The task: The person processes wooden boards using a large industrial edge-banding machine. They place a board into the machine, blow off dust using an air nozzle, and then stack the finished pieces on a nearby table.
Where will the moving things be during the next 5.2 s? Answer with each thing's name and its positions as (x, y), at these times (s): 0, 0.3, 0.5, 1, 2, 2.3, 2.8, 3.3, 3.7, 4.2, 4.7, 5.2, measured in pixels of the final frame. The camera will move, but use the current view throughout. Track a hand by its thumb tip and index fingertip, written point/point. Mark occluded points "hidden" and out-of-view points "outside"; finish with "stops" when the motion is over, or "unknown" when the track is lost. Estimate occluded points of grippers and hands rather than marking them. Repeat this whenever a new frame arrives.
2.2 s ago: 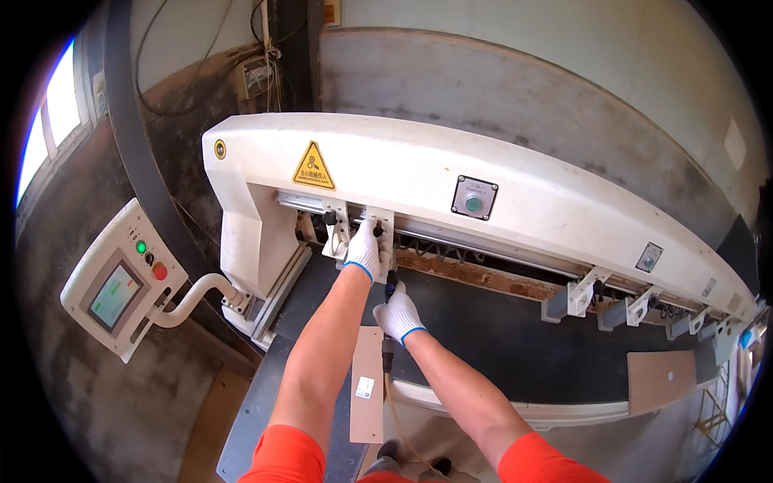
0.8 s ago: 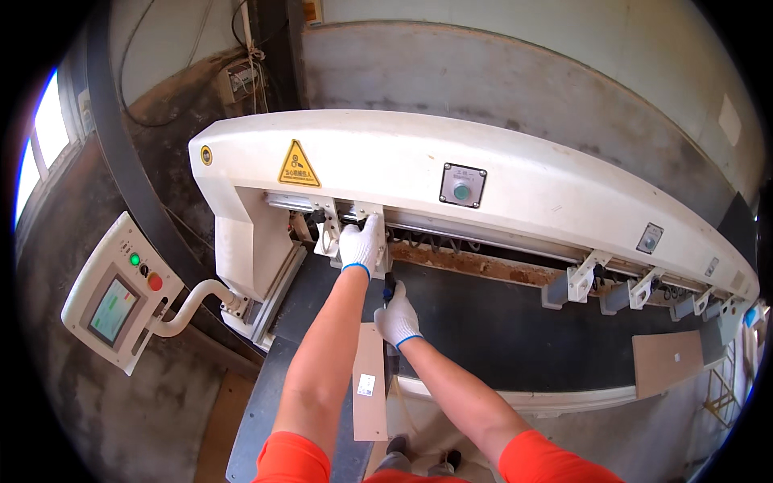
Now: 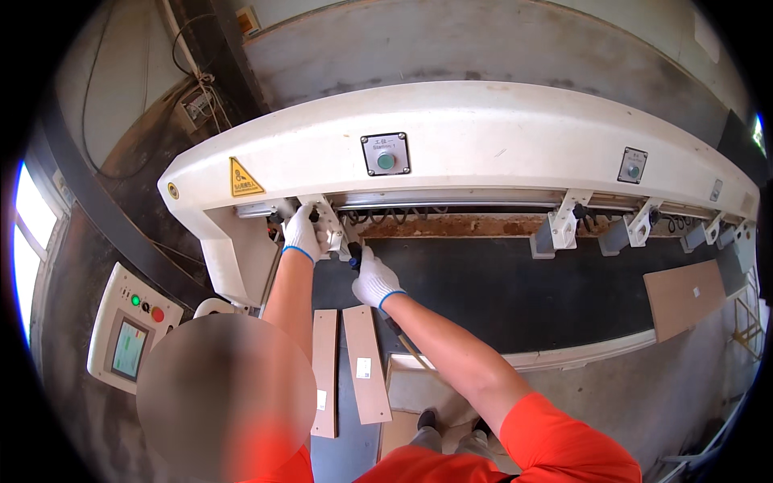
blue and black air blow gun: (356, 260) (336, 260) (339, 266) (345, 265) (430, 324) (439, 334) (492, 339) (503, 330) (503, 333) (501, 326) (473, 272) (464, 276)
narrow wooden board with label: (324, 372) (324, 372) (324, 372) (324, 372) (324, 372) (324, 372) (332, 357) (326, 288) (329, 267) (327, 267) (319, 272) (314, 279)
narrow wooden board with label: (366, 365) (366, 365) (366, 365) (366, 365) (366, 365) (366, 365) (363, 360) (349, 299) (352, 277) (350, 277) (346, 280) (344, 285)
left hand: (308, 202)/(315, 216) (322, 193)/(327, 204) (313, 210)/(310, 221) (327, 200)/(307, 208) (312, 200)/(302, 209) (313, 218)/(308, 210) (386, 396)/(329, 375) (356, 338)/(319, 305) (353, 312)/(320, 280) (357, 308)/(322, 278) (363, 301)/(325, 276) (362, 302)/(323, 278)
right hand: (361, 280)/(367, 252) (329, 278)/(353, 250) (340, 289)/(350, 262) (350, 291)/(358, 262) (435, 341)/(432, 311) (443, 349)/(440, 321) (489, 353)/(488, 328) (496, 344)/(496, 334) (498, 349)/(497, 339) (494, 335)/(493, 333) (456, 282)/(466, 255) (446, 291)/(463, 271)

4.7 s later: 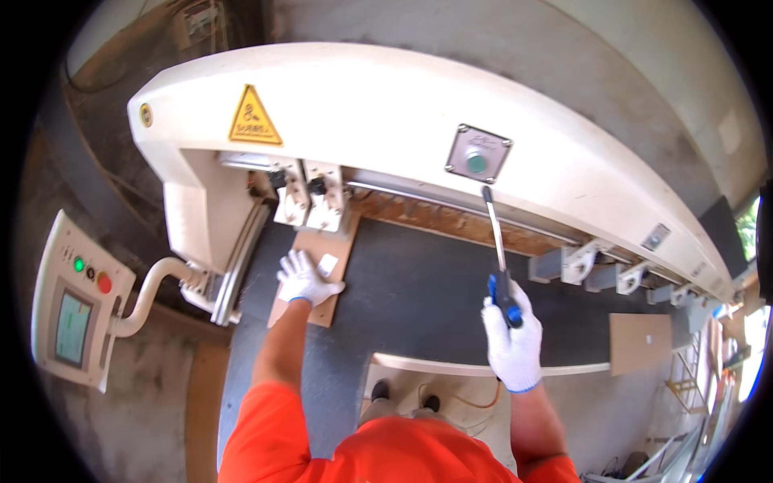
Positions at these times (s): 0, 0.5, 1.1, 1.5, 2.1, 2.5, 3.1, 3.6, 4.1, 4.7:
blue and black air blow gun: (506, 299) (505, 307) (450, 448) (435, 482) (430, 477) (419, 467) (447, 434) (451, 429) (447, 427) (460, 430)
narrow wooden board with label: (302, 251) (297, 257) (328, 269) hidden hidden hidden (308, 263) (300, 266) stops
narrow wooden board with label: (331, 264) (329, 268) (350, 278) hidden hidden hidden (334, 266) stops
left hand: (340, 287)/(299, 251) (338, 288)/(298, 253) (315, 313)/(283, 287) unknown
right hand: (488, 307)/(500, 280) (486, 319)/(502, 300) (443, 458)/(446, 457) outside outside (415, 477)/(417, 474) (436, 440)/(443, 443) (440, 436)/(449, 439) (437, 434)/(446, 436) (446, 437)/(451, 440)

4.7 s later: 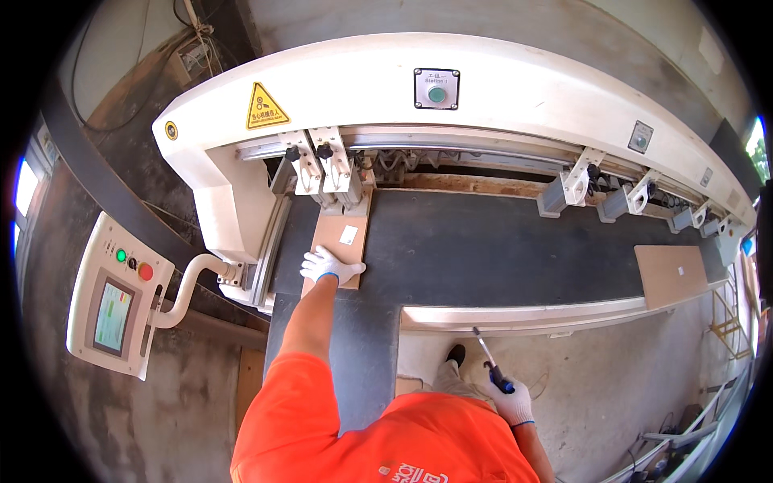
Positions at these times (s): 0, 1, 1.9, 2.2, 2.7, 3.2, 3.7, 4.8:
blue and black air blow gun: (500, 379) (522, 375) (435, 336) (432, 343) (422, 344) (465, 353) (471, 320) (464, 367)
narrow wooden board with label: (325, 236) (327, 231) (385, 294) (378, 296) (369, 296) (348, 247) (347, 248) (353, 245)
narrow wooden board with label: (351, 235) (350, 235) (354, 315) (346, 312) (340, 288) (324, 237) stops
right hand: (487, 387)/(493, 392) (513, 380)/(515, 387) (433, 349)/(446, 350) (428, 357)/(441, 355) (420, 354)/(431, 356) (459, 359)/(462, 362) (463, 322)/(465, 321) (456, 374)/(470, 376)

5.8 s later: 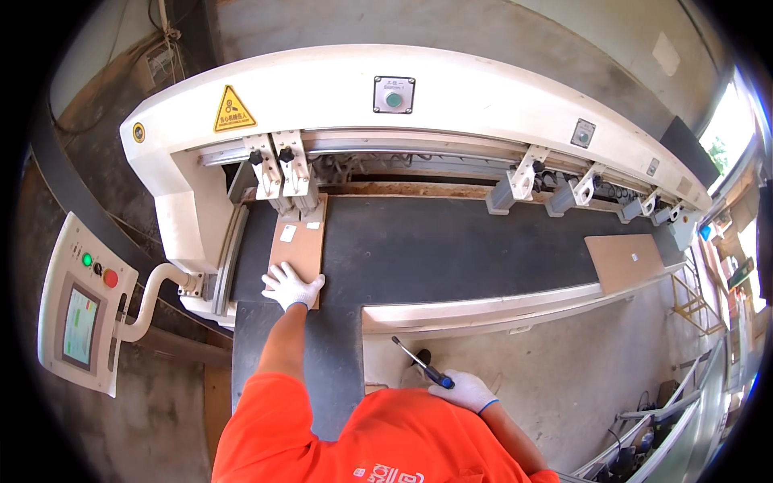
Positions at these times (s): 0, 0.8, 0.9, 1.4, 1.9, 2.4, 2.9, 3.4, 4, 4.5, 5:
blue and black air blow gun: (438, 377) (440, 376) (440, 376) (447, 374) (448, 372) (450, 375) (444, 380) (467, 375) (488, 392) (509, 396) (552, 432)
narrow wooden board with label: (310, 249) (309, 252) (309, 252) (309, 251) (309, 250) (311, 250) (311, 250) (311, 249) (314, 247) (466, 262) (513, 264)
narrow wooden board with label: (285, 245) (283, 248) (283, 248) (283, 248) (284, 247) (286, 246) (284, 245) (284, 244) (284, 242) (433, 242) (480, 248)
right hand: (431, 388)/(444, 388) (432, 386)/(447, 388) (433, 384)/(447, 387) (437, 382)/(451, 386) (437, 381)/(453, 385) (438, 383)/(450, 384) (433, 390)/(447, 388) (454, 383)/(463, 385) (477, 399)/(479, 397) (498, 403)/(504, 401) (541, 441)/(543, 440)

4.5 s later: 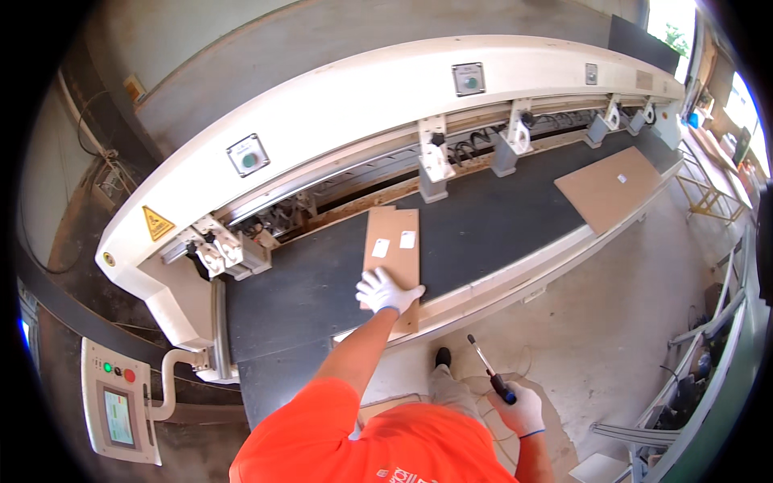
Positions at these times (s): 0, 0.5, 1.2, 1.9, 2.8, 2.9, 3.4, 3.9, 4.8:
blue and black air blow gun: (501, 388) (563, 413) outside outside outside (414, 470) (405, 355) (355, 335) (384, 341)
narrow wooden board with label: (407, 268) (458, 248) stops
narrow wooden board with label: (379, 256) (429, 243) stops
narrow wooden board with label: hidden hidden hidden hidden outside outside (342, 395) (272, 353) (252, 344)
narrow wooden board with label: hidden hidden hidden hidden outside outside (306, 431) (262, 369) (242, 354)
left hand: (416, 292)/(370, 271) (450, 284)/(418, 266) outside unknown
right hand: (490, 399)/(499, 394) (550, 427)/(557, 423) outside outside outside outside/(419, 478) (402, 375)/(405, 369) (357, 354)/(359, 349) (375, 353)/(384, 355)

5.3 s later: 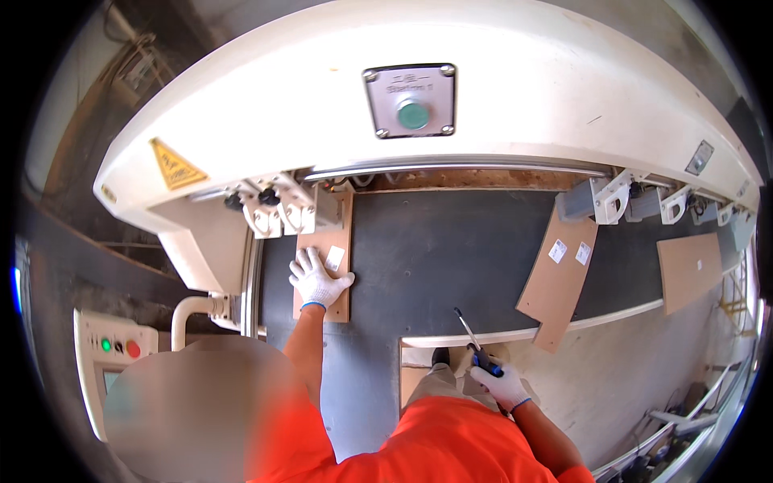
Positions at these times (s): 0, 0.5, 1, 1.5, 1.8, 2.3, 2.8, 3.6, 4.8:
blue and black air blow gun: (486, 362) (504, 326) (479, 259) (478, 400) (474, 437) (462, 433) (457, 430) (454, 432) (463, 390)
right hand: (472, 371)/(475, 364) (488, 328)/(502, 306) (464, 267)/(488, 254) (460, 399)/(471, 389) (464, 453)/(467, 439) (458, 449)/(463, 443) (453, 447)/(459, 440) (452, 449)/(458, 441) (457, 403)/(469, 399)

